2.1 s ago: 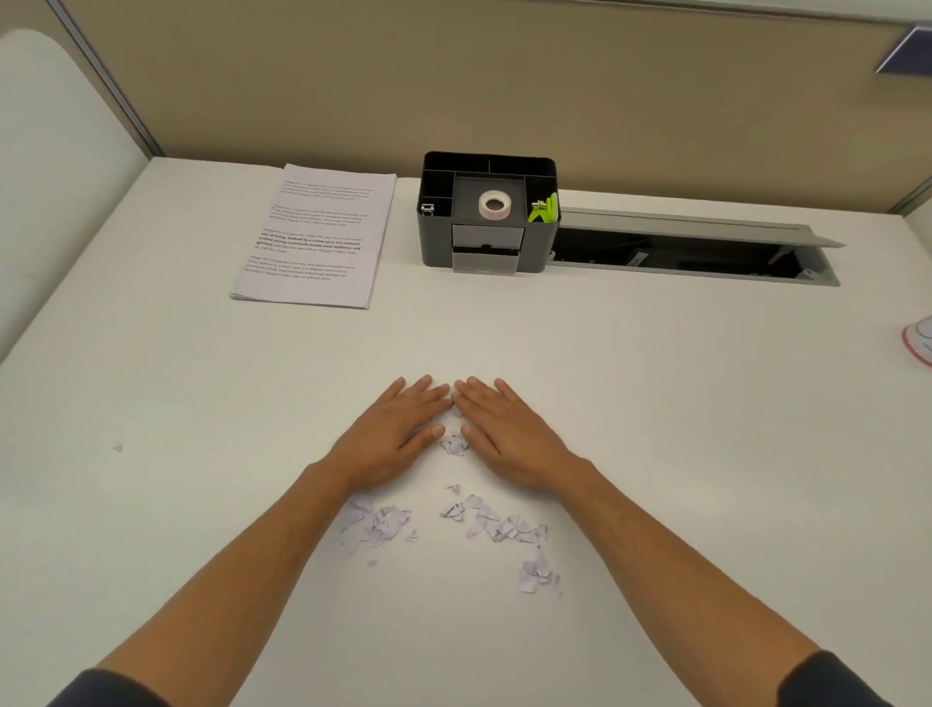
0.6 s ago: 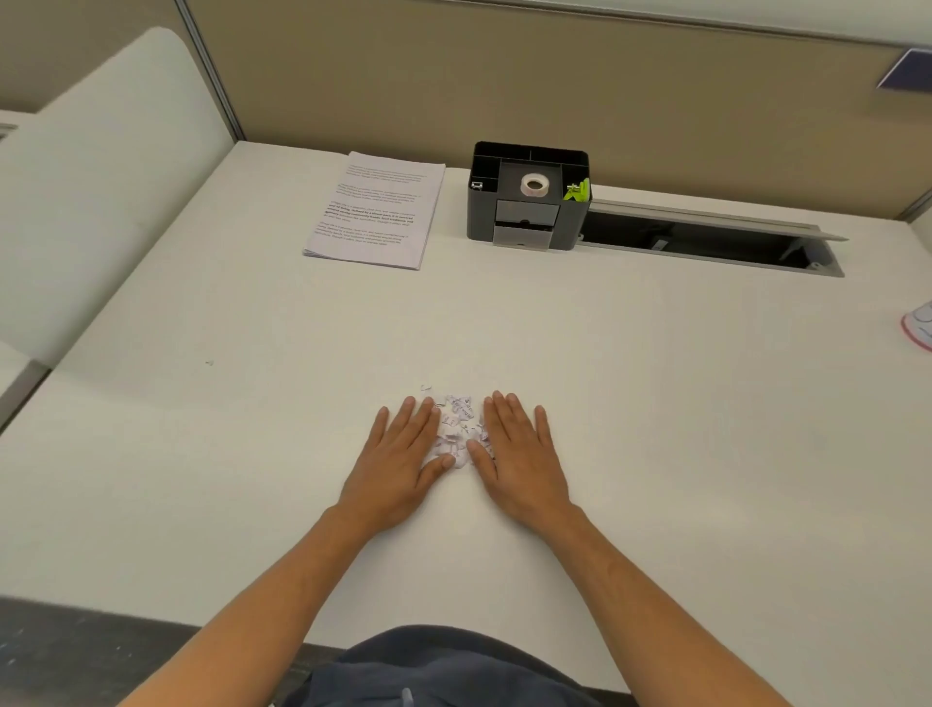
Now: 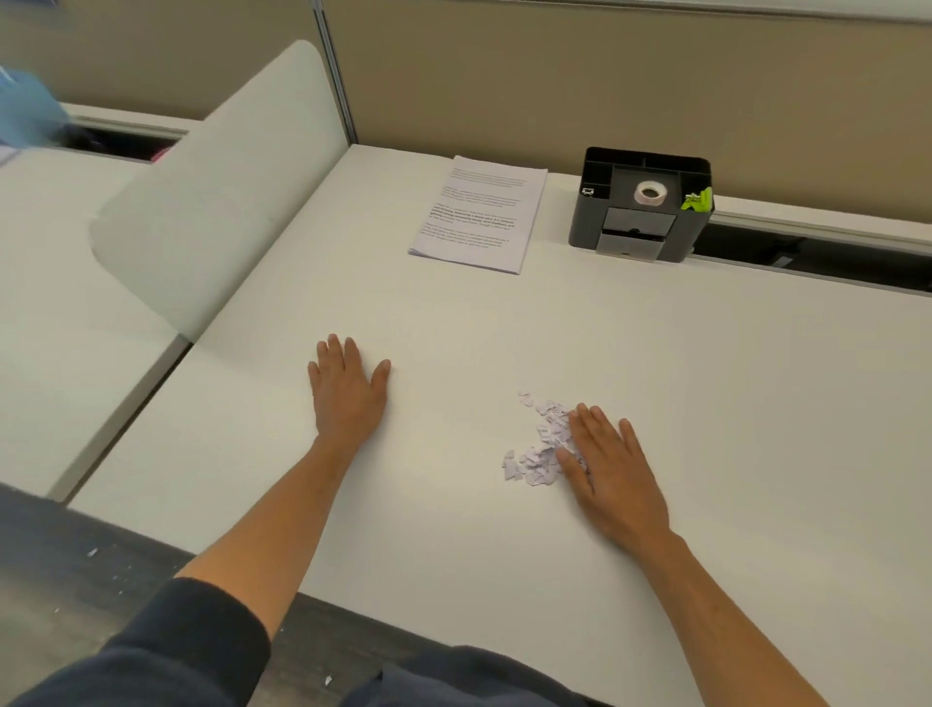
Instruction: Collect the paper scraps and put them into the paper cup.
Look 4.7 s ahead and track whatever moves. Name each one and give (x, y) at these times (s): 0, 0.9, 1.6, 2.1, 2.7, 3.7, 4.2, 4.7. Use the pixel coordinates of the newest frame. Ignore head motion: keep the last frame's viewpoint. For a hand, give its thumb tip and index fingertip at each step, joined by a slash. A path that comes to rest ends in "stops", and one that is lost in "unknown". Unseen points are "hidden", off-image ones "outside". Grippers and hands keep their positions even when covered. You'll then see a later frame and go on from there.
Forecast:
pile of paper scraps: (545, 445) (559, 442) (569, 446) (567, 447) (581, 450) (590, 454) (623, 451) (634, 473)
left hand: (380, 363)/(343, 343) (566, 463)/(551, 405) (547, 483)/(528, 425) (550, 495)/(557, 391) (576, 487)/(583, 407) (572, 445)/(564, 450) (608, 446)/(621, 453) (624, 479)/(662, 444)
right hand: (564, 453)/(575, 412) (578, 446)/(578, 411) (579, 495)/(610, 445) (591, 472)/(604, 442) (605, 467)/(602, 438) (633, 456)/(625, 450) (634, 434)/(597, 432) (641, 448)/(627, 443)

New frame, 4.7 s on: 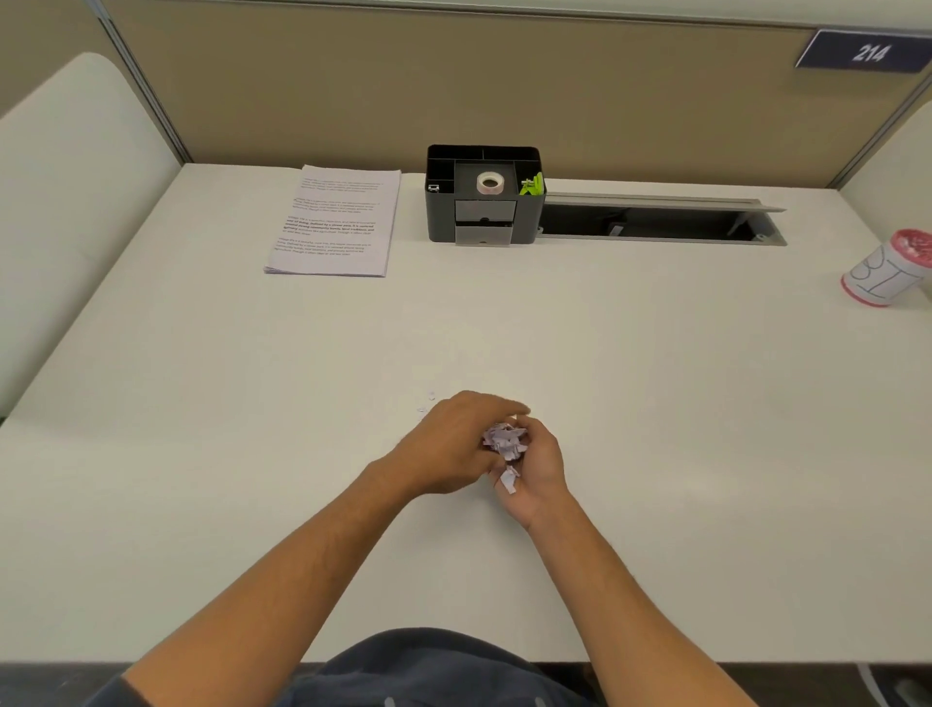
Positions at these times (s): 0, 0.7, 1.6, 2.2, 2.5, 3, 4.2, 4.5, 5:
pile of paper scraps: (505, 443) (528, 448) (529, 444) (526, 443) (516, 441) (503, 463) (512, 437) (534, 438) (535, 443)
left hand: (496, 451)/(525, 411) (496, 455)/(476, 393) (437, 468)/(466, 460) (421, 449)/(440, 459) (462, 424)/(468, 417) (512, 425)/(524, 433) (474, 440)/(479, 402) (409, 474)/(387, 427) (460, 465)/(437, 426)
right hand: (510, 419)/(494, 417) (537, 418)/(511, 409) (536, 413)/(511, 404) (531, 413)/(508, 406) (524, 410)/(500, 404) (509, 413)/(499, 415) (518, 406)/(496, 401) (539, 408)/(517, 402) (542, 412)/(518, 406)

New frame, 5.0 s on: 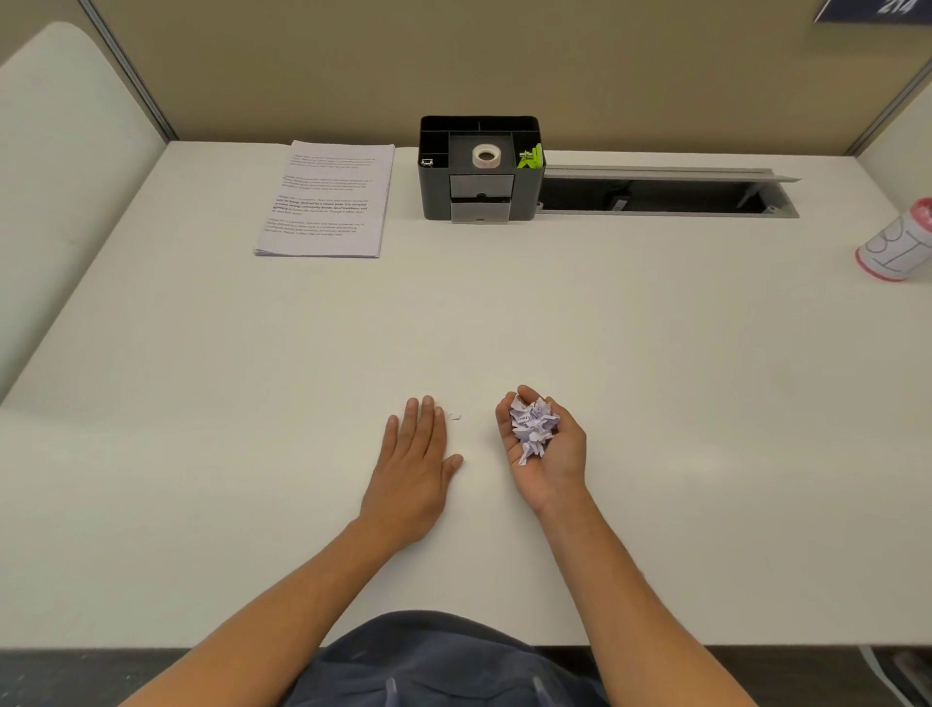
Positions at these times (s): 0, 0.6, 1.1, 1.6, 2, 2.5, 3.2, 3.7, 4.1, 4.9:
pile of paper scraps: (533, 429) (535, 427) (536, 422) (538, 427) (538, 432) (521, 435) (482, 432) (526, 419) (644, 418) (861, 374)
tiny paper scrap: (456, 417) hidden hidden hidden hidden (416, 403) hidden hidden hidden hidden
left hand: (457, 451)/(433, 412) (444, 417)/(473, 400) (451, 436)/(445, 444) (433, 429)/(450, 433) (415, 467)/(443, 452) (416, 412)/(430, 416) (471, 393)/(480, 393) (464, 367)/(468, 355) (577, 383)/(574, 353) (726, 339)/(707, 312)
right hand: (540, 396)/(516, 390) (542, 397)/(517, 390) (544, 392)/(519, 385) (545, 398)/(519, 391) (543, 401)/(520, 393) (524, 405)/(497, 399) (487, 400)/(464, 395) (529, 389)/(503, 384) (655, 387)/(632, 377) (883, 348)/(867, 334)

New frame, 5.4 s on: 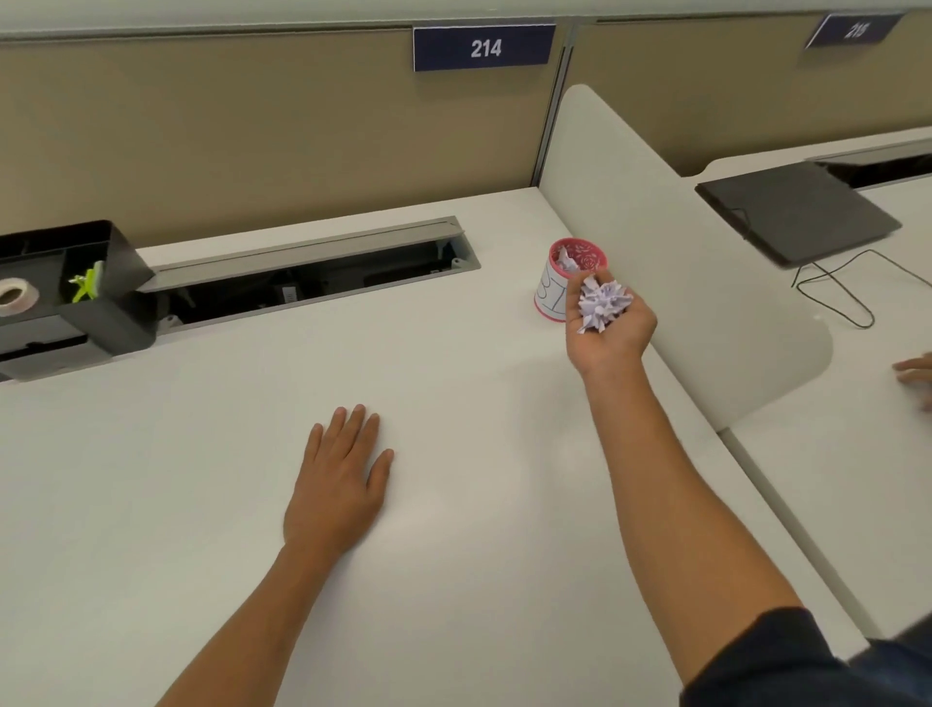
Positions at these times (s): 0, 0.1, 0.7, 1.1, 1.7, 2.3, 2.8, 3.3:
pile of paper scraps: (603, 303) (613, 280) (605, 224) (574, 261) stops
tiny paper scrap: hidden hidden hidden hidden (557, 348) (551, 350) (580, 255) hidden
right hand: (607, 288)/(599, 270) (621, 267)/(611, 251) (622, 210)/(604, 205) (617, 208)/(600, 200) (618, 245)/(611, 233) (553, 348)/(556, 352) (587, 256)/(586, 251) (618, 261)/(610, 242)

